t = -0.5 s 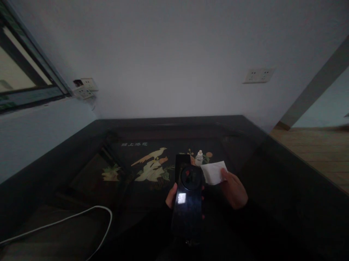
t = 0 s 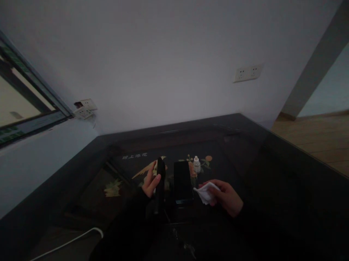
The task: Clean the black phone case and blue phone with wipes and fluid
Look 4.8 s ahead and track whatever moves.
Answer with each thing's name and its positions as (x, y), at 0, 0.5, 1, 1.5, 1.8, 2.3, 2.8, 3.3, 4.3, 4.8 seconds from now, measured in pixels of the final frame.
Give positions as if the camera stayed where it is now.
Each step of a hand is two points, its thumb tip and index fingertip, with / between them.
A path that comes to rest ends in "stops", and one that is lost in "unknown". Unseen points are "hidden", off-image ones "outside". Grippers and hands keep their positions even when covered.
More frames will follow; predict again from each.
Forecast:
black phone case: (159, 183) (166, 170) (164, 173) (158, 179) stops
blue smartphone: (183, 181) (183, 181) (183, 181) (183, 181) (182, 182) (180, 189) (173, 190) (179, 195) (182, 198) (183, 199)
white wipe: (207, 192) (207, 195) (208, 196) (208, 191) (197, 188) (196, 189) (196, 186) (189, 173) (179, 191) (175, 220)
left hand: (159, 173)/(153, 162) (172, 170)/(162, 157) (171, 176)/(160, 161) (176, 179)/(170, 164) (177, 175)/(170, 168) (171, 179)/(168, 172) (163, 180)/(167, 171) (167, 183)/(175, 175) unknown
right hand: (208, 187)/(204, 186) (210, 186)/(205, 185) (207, 197)/(206, 194) (205, 191)/(204, 188) (193, 183)/(191, 178) (194, 185)/(191, 182) (195, 185)/(193, 182) (189, 174)/(183, 167) (183, 203)/(171, 192) (182, 226)/(169, 214)

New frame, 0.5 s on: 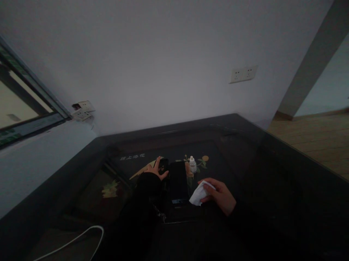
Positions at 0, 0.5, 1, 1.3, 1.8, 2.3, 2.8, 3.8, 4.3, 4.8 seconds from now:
black phone case: (162, 170) (161, 174) (155, 180) stops
blue smartphone: (179, 182) (179, 182) (179, 182) (178, 182) (176, 188) (168, 189) (174, 195) (177, 197) stops
white wipe: (201, 194) (202, 195) (202, 190) (191, 187) (189, 188) (190, 185) (183, 172) (174, 191) (169, 219) (177, 183)
left hand: (168, 170)/(159, 158) (167, 176)/(157, 162) (171, 179)/(165, 164) (172, 175)/(166, 168) (167, 179)/(164, 172) (158, 180)/(163, 171) (162, 183)/(171, 175) unknown
right hand: (204, 185)/(199, 184) (201, 195)/(199, 193) (198, 190)/(198, 187) (187, 183)/(185, 178) (187, 184)/(185, 181) (189, 184)/(188, 182) (183, 174)/(177, 167) (177, 203)/(166, 191) (176, 224)/(163, 213) (177, 200)/(169, 189)

